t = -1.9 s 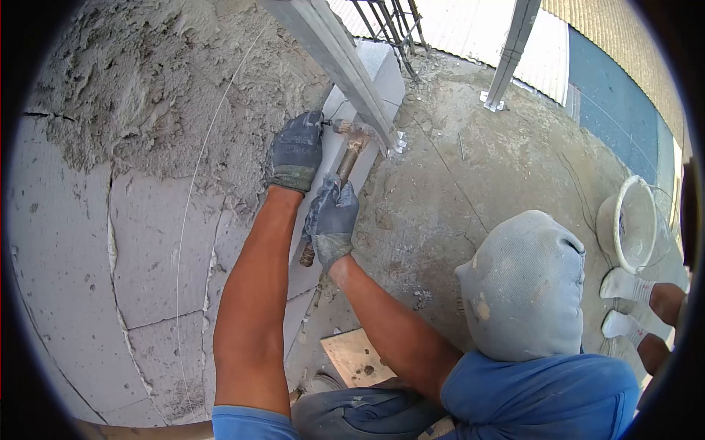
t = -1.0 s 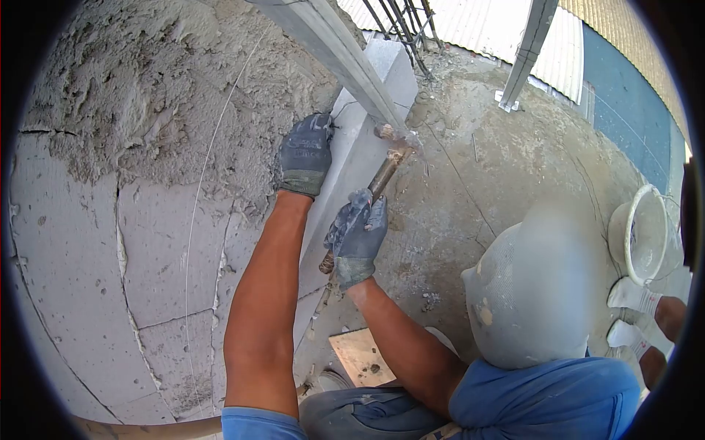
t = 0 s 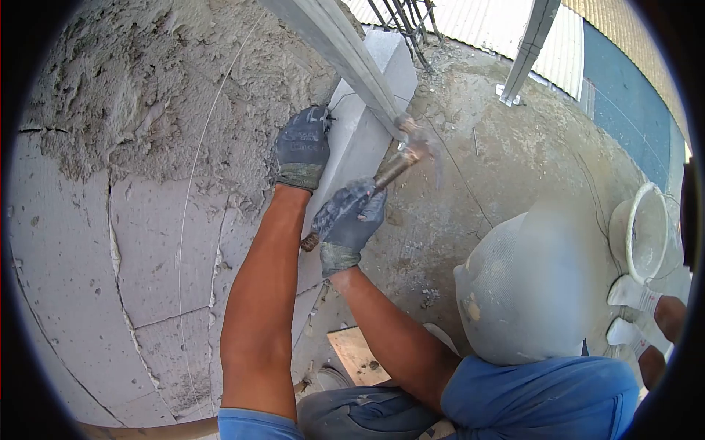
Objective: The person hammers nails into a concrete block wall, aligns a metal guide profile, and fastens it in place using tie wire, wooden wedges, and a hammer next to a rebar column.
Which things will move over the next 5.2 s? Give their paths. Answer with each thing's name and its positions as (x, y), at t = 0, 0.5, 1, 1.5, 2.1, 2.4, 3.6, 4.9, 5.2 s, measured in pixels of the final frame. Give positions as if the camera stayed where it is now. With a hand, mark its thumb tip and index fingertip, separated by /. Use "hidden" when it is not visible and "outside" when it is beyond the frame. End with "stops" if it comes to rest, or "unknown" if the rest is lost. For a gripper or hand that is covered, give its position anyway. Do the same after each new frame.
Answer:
claw hammer: (380, 181) (387, 189) (352, 174) (370, 198) (342, 183) (349, 180) (344, 177) (311, 164) (390, 242)
left hand: (321, 125)/(322, 115) (320, 121)/(321, 112) (321, 119)/(322, 110) (302, 138)/(306, 112) (264, 241)/(248, 215) (246, 258)/(226, 234) (243, 247)/(225, 226) (227, 240)/(215, 226) (317, 166)/(316, 176)
right hand: (369, 181)/(359, 179) (362, 184)/(352, 194) (332, 183)/(326, 185) (350, 195)/(346, 193) (318, 180)/(310, 185) (325, 179)/(311, 182) (327, 173)/(319, 173) (309, 157)/(303, 170) (372, 245)/(368, 255)

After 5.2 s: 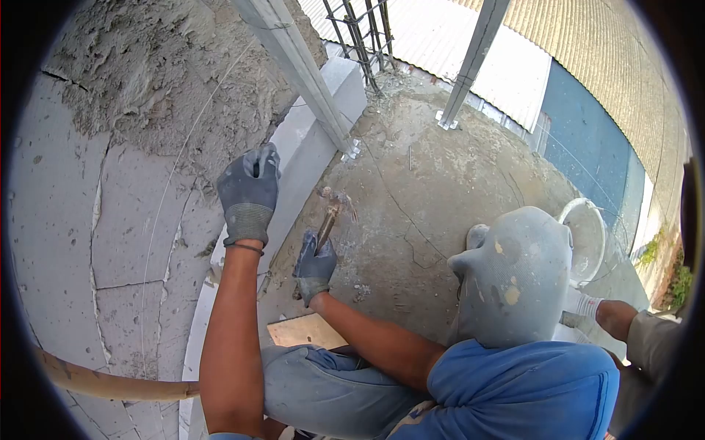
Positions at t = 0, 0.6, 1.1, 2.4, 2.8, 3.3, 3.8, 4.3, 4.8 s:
claw hammer: (324, 233) (363, 250) stops
thin tie wire: (391, 196) (442, 96) outside outside outside (293, 6) (310, 12) (243, 25) hidden
left hand: (271, 159)/(268, 168) (410, 89)/(425, 89) (351, 2)/outside outside outside (356, 41)/(332, 36) (377, 64)/(336, 50) (425, 90)/(419, 89) (394, 152)/(402, 153)
right hand: (308, 234)/(305, 243) (380, 227)/(383, 191) (487, 67)/(475, 76) outside outside outside outside (484, 70)/(481, 66) (535, 60)/(526, 62)

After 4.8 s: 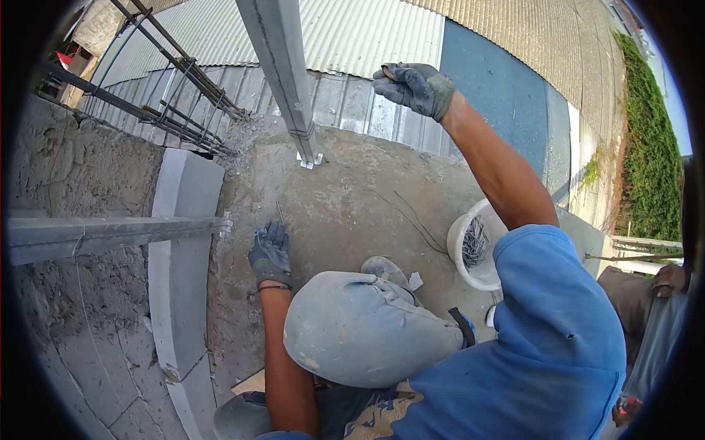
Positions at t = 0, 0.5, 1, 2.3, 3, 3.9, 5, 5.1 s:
thin tie wire: (416, 220) (416, 220) (416, 220) (400, 202) (384, 238) (285, 258) (279, 285) (274, 292)
steel nail: (279, 212) hidden hidden (327, 204) (280, 181) (132, 251) (100, 258) (93, 269)
left hand: (256, 227)/(268, 219) (274, 237)/(270, 239) (274, 219)/(264, 219) (329, 215)/(325, 198) (281, 216)/(281, 194) (168, 314)/(128, 293) (134, 302)/(103, 283) (121, 313)/(91, 295)
right hand: (392, 65)/(382, 69) (490, 219)/(484, 219) (473, 239)/(474, 234) (415, 206)/(417, 201) (309, 206)/(302, 198) (146, 281)/(154, 275) (148, 299)/(128, 292) (147, 304)/(125, 296)

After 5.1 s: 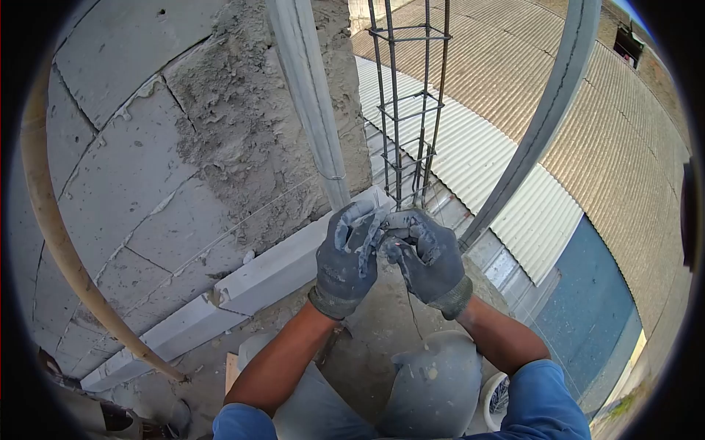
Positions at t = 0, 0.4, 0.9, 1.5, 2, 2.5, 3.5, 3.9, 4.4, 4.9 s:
thin tie wire: (412, 308) (424, 312) (438, 320) (414, 327) (431, 315) (364, 341) (340, 332) (326, 324) (332, 332) (342, 325)
steel nail: (377, 203) (375, 217) (369, 246) (358, 249) (361, 252) (301, 240) (289, 227) (273, 226) (317, 229) (308, 220)
left hand: (368, 234)/(374, 210) (355, 236)/(360, 216) (362, 245)/(372, 242) (357, 246)/(369, 241) (366, 260)/(370, 253) (319, 227)/(334, 216) (313, 235)/(316, 235) (298, 227)/(302, 229) (325, 233)/(327, 227) (327, 227)/(330, 223)
right hand: (402, 246)/(393, 232) (392, 244)/(382, 226) (401, 259)/(392, 240) (381, 269)/(374, 250) (378, 254)/(380, 242) (345, 247)/(343, 227) (347, 229)/(359, 210) (318, 267)/(317, 237) (338, 238)/(333, 237) (349, 258)/(344, 253)

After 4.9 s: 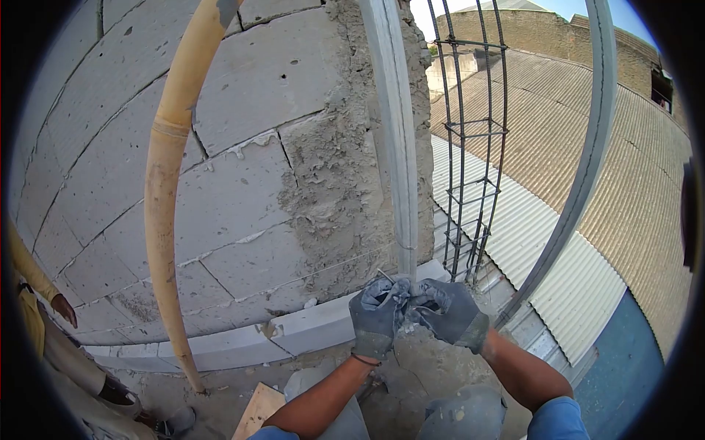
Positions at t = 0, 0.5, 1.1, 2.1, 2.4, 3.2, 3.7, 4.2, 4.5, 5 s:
claw hammer: (370, 388) (370, 388) (370, 388) (370, 388) (370, 388) (370, 388) (358, 404) (412, 396) (441, 401) (538, 357)
thin tie wire: (399, 361) (405, 365) (396, 362) (385, 371) (408, 365) (460, 362) (464, 358) (459, 366) (441, 365) (488, 305)
steel nail: (387, 276) (372, 271) (362, 261) (371, 265) (388, 277) (418, 270) (438, 291) (432, 287) (428, 285) hidden
left hand: (401, 284)/(403, 281) (385, 280)/(392, 272) (365, 276)/(378, 257) (381, 285)/(404, 270) (406, 297)/(409, 282) (425, 287)/(426, 283) (442, 305)/(430, 284) (445, 324)/(447, 310) (449, 326)/(442, 293) (434, 257)/(424, 241)
right hand: (416, 308)/(413, 304) (395, 291)/(394, 294) (393, 295)/(385, 279) (398, 306)/(390, 283) (414, 315)/(410, 291) (517, 366)/(509, 375) (357, 411)/(357, 402) (414, 415)/(410, 403) (455, 406)/(443, 397) (548, 369)/(526, 350)

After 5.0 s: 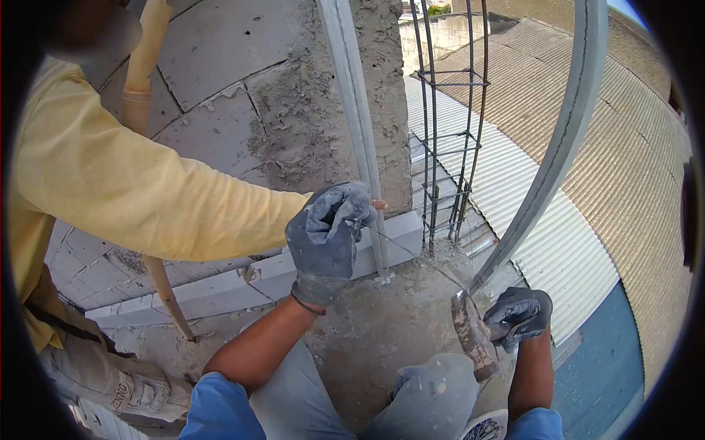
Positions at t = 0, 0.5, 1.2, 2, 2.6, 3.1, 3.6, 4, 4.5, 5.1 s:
claw hammer: (490, 332) (553, 294) (502, 275) (464, 332) (457, 337) (467, 336) (484, 323) (518, 297) (519, 316) (495, 320)
thin tie wire: (424, 261) (430, 293) (446, 246) (390, 313) (380, 313) (389, 318) (411, 317) (373, 338) (283, 177) (303, 192)
left hand: (363, 200)/(358, 184) (329, 152)/(337, 152) (357, 133)/(370, 118) (318, 294)/(329, 284) (315, 287)/(318, 266) (366, 235)/(370, 230) (381, 240)/(369, 234) (387, 234)/(369, 229) (333, 115)/(343, 105) (268, 50)/(273, 32)
right hand: (502, 349)/(481, 321) (525, 308)/(506, 278) (475, 284)/(469, 287) (452, 354)/(450, 347) (448, 352)/(449, 343) (452, 351)/(450, 336) (474, 336)/(464, 332) (510, 292)/(498, 290) (507, 310)/(498, 309) (485, 314)/(475, 312)

